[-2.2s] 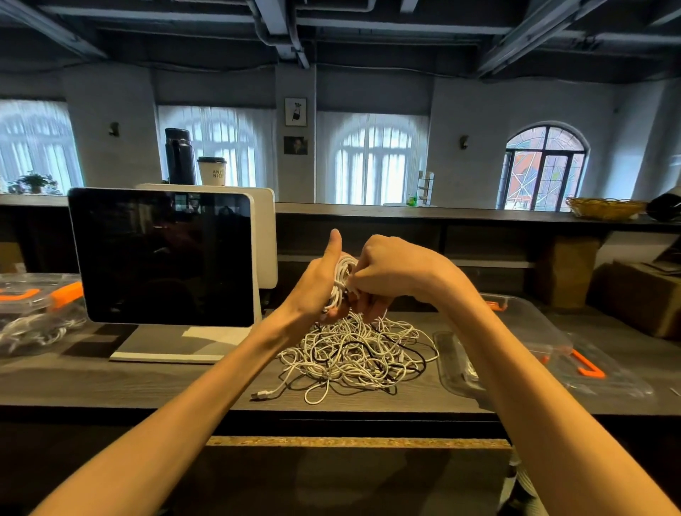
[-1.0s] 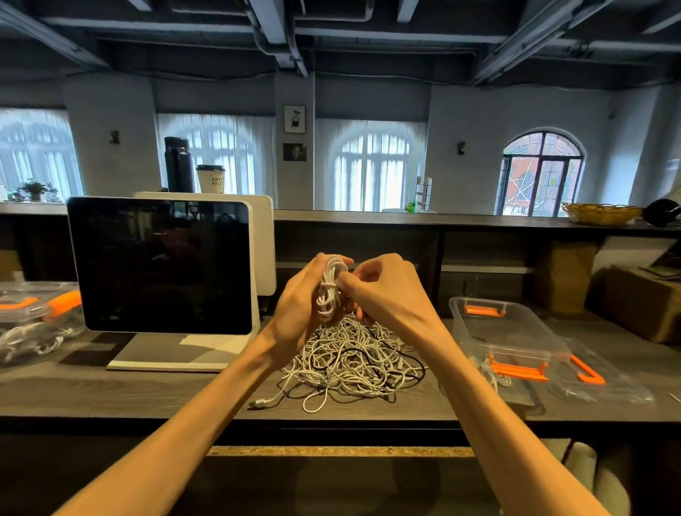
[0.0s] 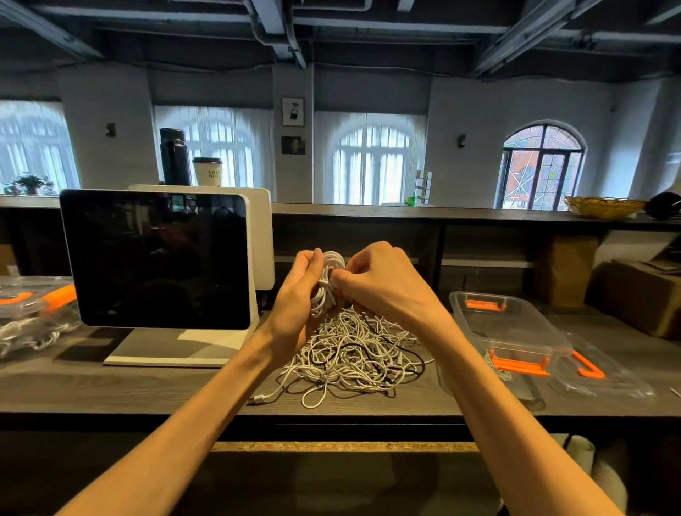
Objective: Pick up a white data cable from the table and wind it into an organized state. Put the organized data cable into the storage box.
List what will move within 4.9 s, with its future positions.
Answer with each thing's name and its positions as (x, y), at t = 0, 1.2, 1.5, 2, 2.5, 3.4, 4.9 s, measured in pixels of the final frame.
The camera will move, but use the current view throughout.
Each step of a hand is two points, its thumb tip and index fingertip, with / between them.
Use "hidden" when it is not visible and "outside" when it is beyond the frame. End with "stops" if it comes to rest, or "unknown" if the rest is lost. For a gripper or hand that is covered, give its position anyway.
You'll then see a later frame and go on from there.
white data cable: (327, 283) (404, 264) (479, 279) (482, 325) hidden hidden hidden
white data cable: hidden hidden hidden hidden hidden (318, 366) (333, 281)
left hand: (320, 253)/(334, 261) (390, 248)/(409, 268) (459, 276)/(458, 279) (449, 304)/(451, 298) (430, 299)/(433, 296) (325, 366)/(329, 358) (333, 288)/(336, 297)
right hand: (337, 269)/(342, 289) (410, 255)/(407, 248) (475, 267)/(476, 264) (474, 323)/(478, 325) (451, 285)/(454, 291) (336, 357)/(333, 328) (331, 283)/(337, 276)

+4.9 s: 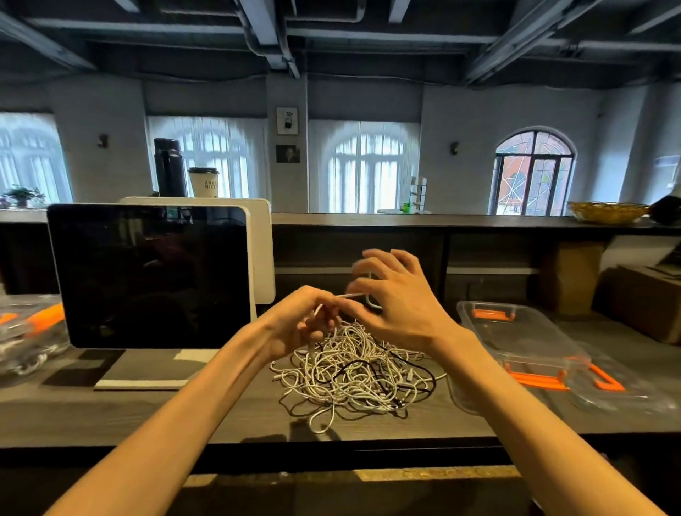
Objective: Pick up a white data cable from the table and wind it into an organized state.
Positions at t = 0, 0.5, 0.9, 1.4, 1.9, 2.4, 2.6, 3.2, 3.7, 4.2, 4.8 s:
white data cable: (343, 298) (342, 270) (330, 283) (329, 309) (364, 304) (346, 295) (333, 278) (314, 277) (332, 295) (360, 307) (328, 281)
left hand: (342, 306)/(346, 315) (350, 260)/(366, 282) (314, 243)/(335, 261) (330, 241)/(340, 289) (368, 275)/(361, 337) (370, 284)/(353, 324) (328, 261)/(333, 297) (326, 258)/(333, 282) (357, 292)/(361, 313) (377, 303)/(380, 338) (347, 260)/(360, 286)
right hand: (341, 301)/(346, 293) (356, 279)/(365, 311) (352, 305)/(358, 324) (346, 323)/(344, 316) (355, 299)/(361, 292) (365, 293)/(365, 302) (373, 295)/(369, 311) (351, 312)/(349, 322) (337, 331)/(335, 325) (353, 296)/(351, 302) (363, 296)/(361, 305)

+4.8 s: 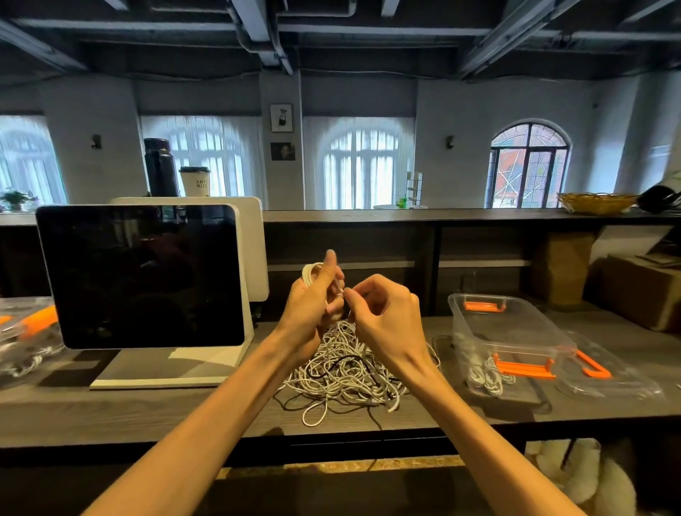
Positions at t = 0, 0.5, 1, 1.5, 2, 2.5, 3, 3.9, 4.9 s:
white data cable: (315, 276) (293, 279) (320, 316) (306, 287) (305, 285) (298, 287) (324, 310) (308, 303) (313, 330)
left hand: (333, 254)/(346, 280) (299, 253)/(315, 271) (314, 266)/(358, 323) (325, 281)/(354, 303) (327, 264)/(337, 291) (309, 251)/(323, 264) (343, 303)/(334, 331) (320, 271)/(332, 311) (322, 279)/(345, 324)
right hand: (349, 290)/(348, 299) (347, 307)/(350, 314) (318, 297)/(328, 287) (352, 275)/(351, 282) (335, 298)/(336, 302) (336, 324)/(335, 336) (319, 328)/(333, 311) (343, 331)/(340, 330) (336, 313)/(336, 306)

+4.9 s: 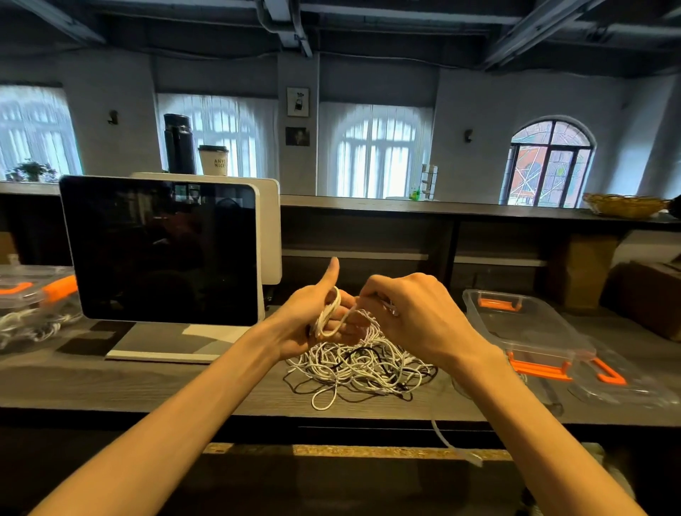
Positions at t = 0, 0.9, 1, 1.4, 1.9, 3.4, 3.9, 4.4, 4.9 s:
white data cable: (331, 315) (357, 318) (363, 317) (364, 311) (342, 275) (326, 288) (338, 303) (367, 319) (335, 278)
left hand: (343, 265)/(363, 312) (374, 366)/(394, 333) (376, 361)/(391, 333) (370, 336)/(377, 307) (356, 258)/(371, 279) (352, 285)/(342, 311) (353, 277)/(352, 310) (391, 361)/(391, 320) (373, 288)/(383, 282)
right hand: (356, 300)/(356, 293) (343, 292)/(349, 304) (346, 291)/(355, 303) (357, 281)/(368, 301) (367, 281)/(364, 280) (334, 326)/(330, 323) (328, 288)/(322, 278) (351, 292)/(363, 306) (355, 289)/(353, 299)

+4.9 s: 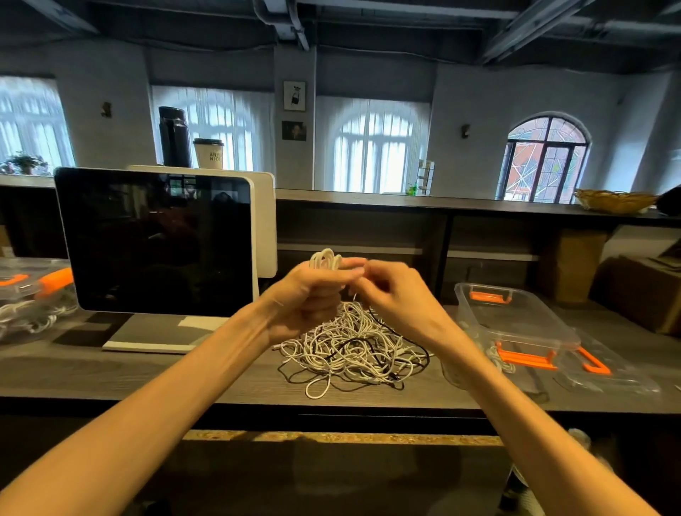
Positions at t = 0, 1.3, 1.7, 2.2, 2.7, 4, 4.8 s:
white data cable: (328, 268) (360, 292) (358, 293) (376, 289) (363, 269) (347, 277) (360, 291)
left hand: (364, 277)/(374, 272) (362, 276)/(378, 312) (378, 263)/(396, 303) (390, 318)/(393, 309) (380, 262)/(398, 264) (341, 232)/(366, 279) (366, 261)/(387, 284)
right hand: (347, 279)/(346, 288) (345, 253)/(352, 267) (360, 280)/(359, 291) (374, 288)/(382, 297) (372, 279)/(373, 288) (356, 272)/(359, 303) (362, 276)/(368, 301)

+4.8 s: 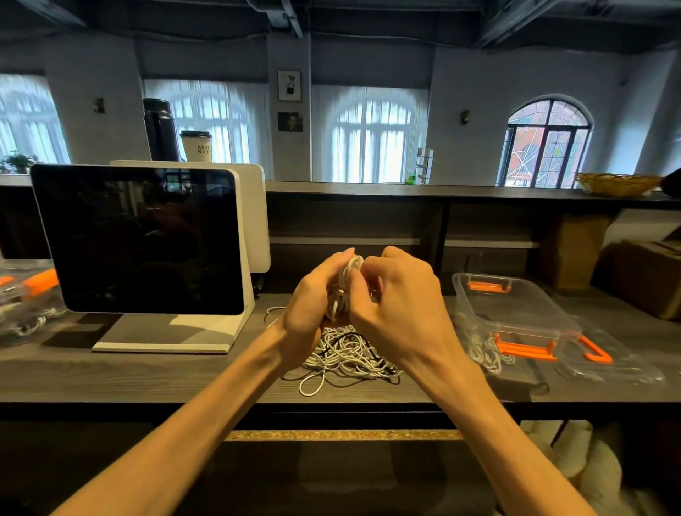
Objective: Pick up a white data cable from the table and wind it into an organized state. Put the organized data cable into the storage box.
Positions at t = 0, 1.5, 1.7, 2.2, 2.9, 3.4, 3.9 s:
white data cable: (344, 287) (486, 287) (487, 303) (487, 318) hidden hidden hidden
left hand: (352, 255)/(375, 278) (467, 272)/(472, 271) (460, 276)/(464, 275) (438, 280)/(444, 282) (327, 370)/(334, 356) (322, 358)/(318, 355) (304, 362)/(311, 347)
right hand: (347, 270)/(354, 297) (480, 291)/(489, 290) (482, 304)/(487, 304) (455, 273)/(463, 279) (350, 370)/(356, 367) (355, 351)/(351, 347) (379, 353)/(371, 337)

